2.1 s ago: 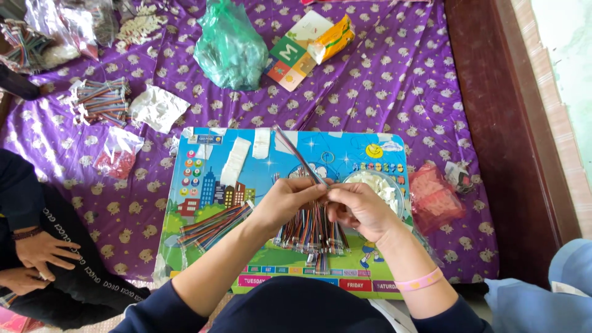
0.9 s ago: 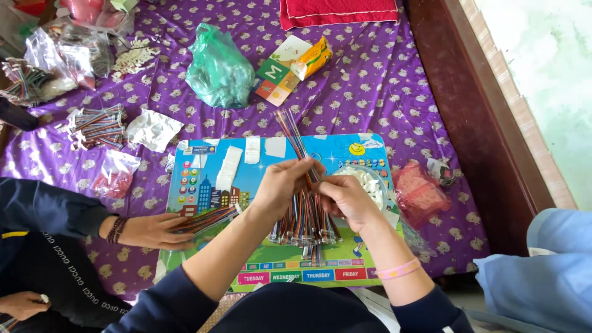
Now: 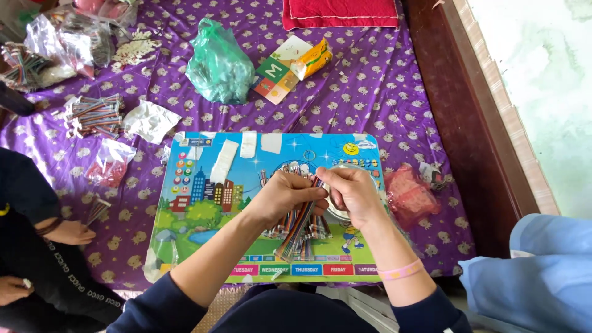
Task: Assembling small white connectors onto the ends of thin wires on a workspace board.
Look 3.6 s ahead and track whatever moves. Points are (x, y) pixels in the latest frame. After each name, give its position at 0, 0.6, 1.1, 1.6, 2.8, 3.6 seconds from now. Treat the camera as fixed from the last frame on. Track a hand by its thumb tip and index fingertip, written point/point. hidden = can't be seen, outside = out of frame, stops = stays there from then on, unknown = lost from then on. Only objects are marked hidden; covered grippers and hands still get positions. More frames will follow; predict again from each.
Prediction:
multicolored wire harness: (301, 220) (306, 229) (284, 229) (273, 232) (269, 210) (267, 214)
left hand: (324, 193)/(326, 196) (332, 199)/(335, 200) (309, 199)/(311, 202) (303, 209)/(306, 210) (307, 201)/(308, 202) (303, 206)/(304, 209)
right hand: (319, 167)/(327, 190) (328, 174)/(335, 197) (313, 175)/(317, 202) (316, 204)/(307, 192) (319, 188)/(313, 184) (311, 195)/(306, 193)

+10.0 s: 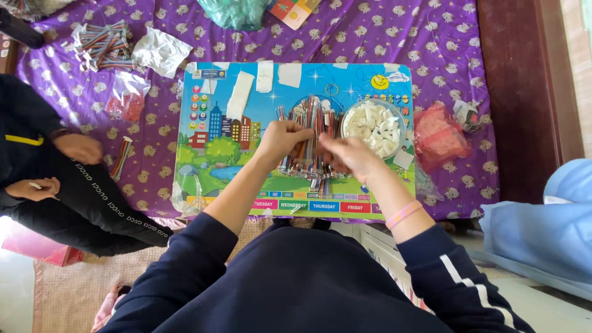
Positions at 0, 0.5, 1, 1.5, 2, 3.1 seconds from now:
multicolored wire harness: (312, 132) (319, 96) (302, 117) (305, 152) (299, 155) (278, 155)
left hand: (312, 133)/(308, 138) (323, 131)/(324, 140) (303, 90)/(310, 94) (327, 121)/(329, 122) (324, 127)/(326, 128) (311, 151)/(313, 151)
right hand: (323, 140)/(320, 150) (317, 141)/(317, 148) (309, 155)/(310, 168) (318, 100)/(320, 111) (324, 106)/(320, 111) (330, 141)/(324, 136)

